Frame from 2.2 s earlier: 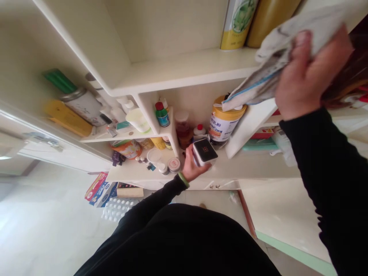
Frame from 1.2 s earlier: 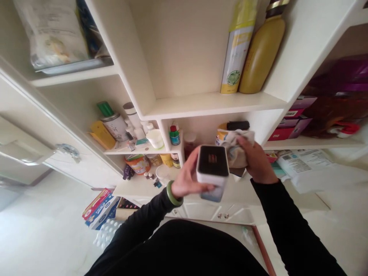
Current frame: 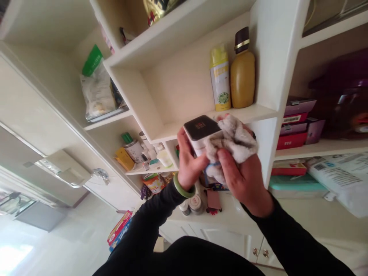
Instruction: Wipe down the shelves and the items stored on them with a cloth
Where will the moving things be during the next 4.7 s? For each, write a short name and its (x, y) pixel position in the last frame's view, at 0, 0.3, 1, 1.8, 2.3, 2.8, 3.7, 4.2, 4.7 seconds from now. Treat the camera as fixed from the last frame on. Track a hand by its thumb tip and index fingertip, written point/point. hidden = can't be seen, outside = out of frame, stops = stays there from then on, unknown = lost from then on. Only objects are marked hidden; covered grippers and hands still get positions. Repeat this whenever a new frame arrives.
grey cloth with blue trim: (231, 144) (225, 150) (214, 161) (197, 168) (204, 168) (189, 182) (200, 172) (205, 190) (242, 205)
white square tin with dark lid: (202, 138) (212, 154) (197, 149) (186, 158) (190, 160) (188, 160) (184, 161) (176, 155) (201, 99)
left hand: (209, 148)/(193, 124) (211, 156)/(192, 132) (192, 154)/(183, 135) (188, 167)/(180, 146) (191, 174)/(178, 149) unknown

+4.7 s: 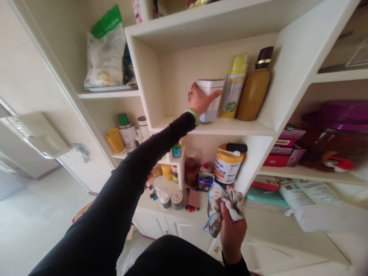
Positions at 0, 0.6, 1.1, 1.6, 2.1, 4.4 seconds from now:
grey cloth with blue trim: (223, 205) (231, 211) (234, 214) (232, 214) (234, 216) (205, 208)
left hand: (215, 86)/(195, 82) (223, 93)/(197, 89) (215, 108)/(194, 92) (219, 110)/(194, 90) unknown
right hand: (222, 200)/(227, 193) (231, 205)/(235, 201) (234, 206)/(236, 201) (233, 208)/(236, 203) (234, 209)/(237, 204) (209, 196)/(206, 195)

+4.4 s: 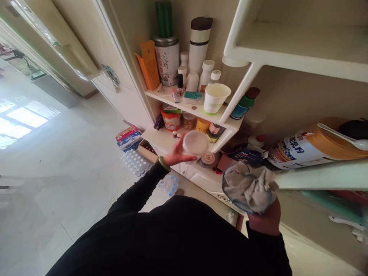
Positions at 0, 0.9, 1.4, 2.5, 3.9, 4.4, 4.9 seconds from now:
grey cloth with blue trim: (249, 186) (261, 172) (266, 165) (270, 181) (253, 194) stops
clear plastic jar with handwritten label: (195, 145) (224, 181) (237, 161) (249, 155) outside outside outside
left hand: (197, 159)/(192, 132) (233, 194)/(241, 168) (247, 182)/(237, 144) (258, 142)/(248, 130) outside outside outside
right hand: (264, 180)/(254, 173) (260, 162)/(249, 156) (268, 163)/(266, 155) (265, 179)/(270, 166) (258, 192)/(258, 184) (260, 192)/(257, 184) (262, 195)/(259, 184)

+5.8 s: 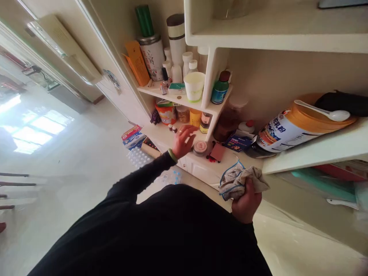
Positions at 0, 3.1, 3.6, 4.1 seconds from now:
left hand: (195, 137)/(197, 132) outside (204, 158)/(196, 141) (203, 155)/(197, 139)

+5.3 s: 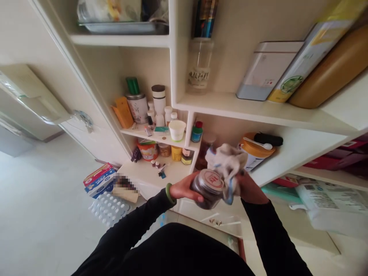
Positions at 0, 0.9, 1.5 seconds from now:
grey cloth with blue trim: (228, 166) (224, 167) (236, 153)
squat clear jar with round pink-labelled lid: (208, 188) (204, 162) (213, 164)
left hand: (202, 209)/(215, 180) (213, 178)/(200, 149) (223, 181)/(205, 149)
right hand: (222, 172)/(219, 168) (209, 170)/(223, 156) (232, 156)/(227, 159)

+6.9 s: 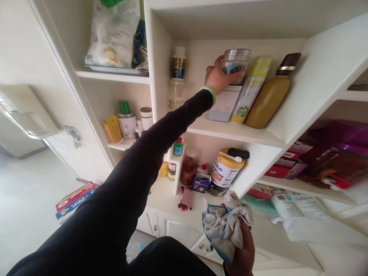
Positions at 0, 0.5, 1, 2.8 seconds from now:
grey cloth with blue trim: (225, 225) (229, 225) (225, 223) (206, 219)
squat clear jar with round pink-labelled lid: (235, 65) (238, 63) hidden (233, 77)
small green bottle with teal label: (178, 147) (178, 147) (178, 147) (178, 109)
left hand: (240, 74)/(220, 55) (244, 73)/(229, 73) (196, 131)/(195, 126) (172, 109)/(180, 102)
right hand: (229, 227)/(234, 220) (235, 220)/(236, 215) (235, 211)/(229, 209) (215, 207)/(210, 207)

